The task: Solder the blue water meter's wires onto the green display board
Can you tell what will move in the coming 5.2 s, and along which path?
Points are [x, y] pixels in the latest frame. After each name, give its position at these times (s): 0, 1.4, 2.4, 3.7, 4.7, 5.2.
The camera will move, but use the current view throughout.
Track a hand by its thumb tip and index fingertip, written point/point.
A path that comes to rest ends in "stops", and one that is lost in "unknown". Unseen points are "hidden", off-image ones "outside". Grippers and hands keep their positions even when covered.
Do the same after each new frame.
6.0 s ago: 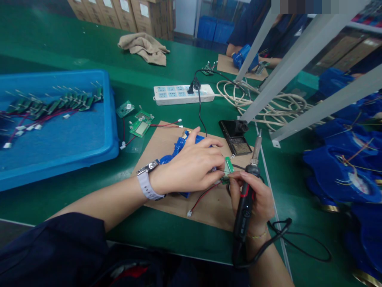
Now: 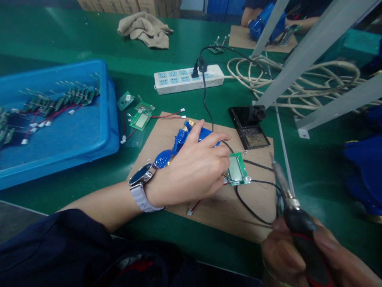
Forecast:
black and red soldering iron: [300, 227] [268, 197] [267, 196] [299, 225] [265, 235] [267, 236]
left hand: [227, 173]/[219, 174] [223, 174]/[214, 180] [227, 174]/[220, 177] [227, 174]/[215, 177] [225, 173]/[215, 176] [230, 174]/[218, 177]
right hand: [268, 228]/[272, 223] [236, 189]/[258, 171] [240, 189]/[259, 171] [285, 230]/[315, 229] [260, 243]/[264, 253] [264, 242]/[267, 253]

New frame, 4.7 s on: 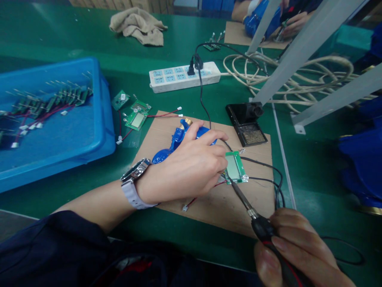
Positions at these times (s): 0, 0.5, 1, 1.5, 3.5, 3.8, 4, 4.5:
black and red soldering iron: [264, 231] [267, 232] [265, 211] [263, 196] hidden [257, 230] stops

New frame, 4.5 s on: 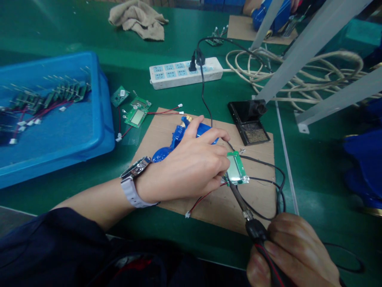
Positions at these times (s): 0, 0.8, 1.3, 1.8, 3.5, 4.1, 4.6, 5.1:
black and red soldering iron: [257, 233] [256, 233] [255, 231] [255, 232] [287, 235] [297, 227] [310, 207] [261, 192]
right hand: [254, 242]/[258, 251] [255, 243]/[260, 253] [251, 242]/[254, 247] [254, 244]/[257, 251] [277, 249]/[283, 243] [302, 244]/[301, 234] [294, 208]/[334, 206] [239, 189]/[249, 173]

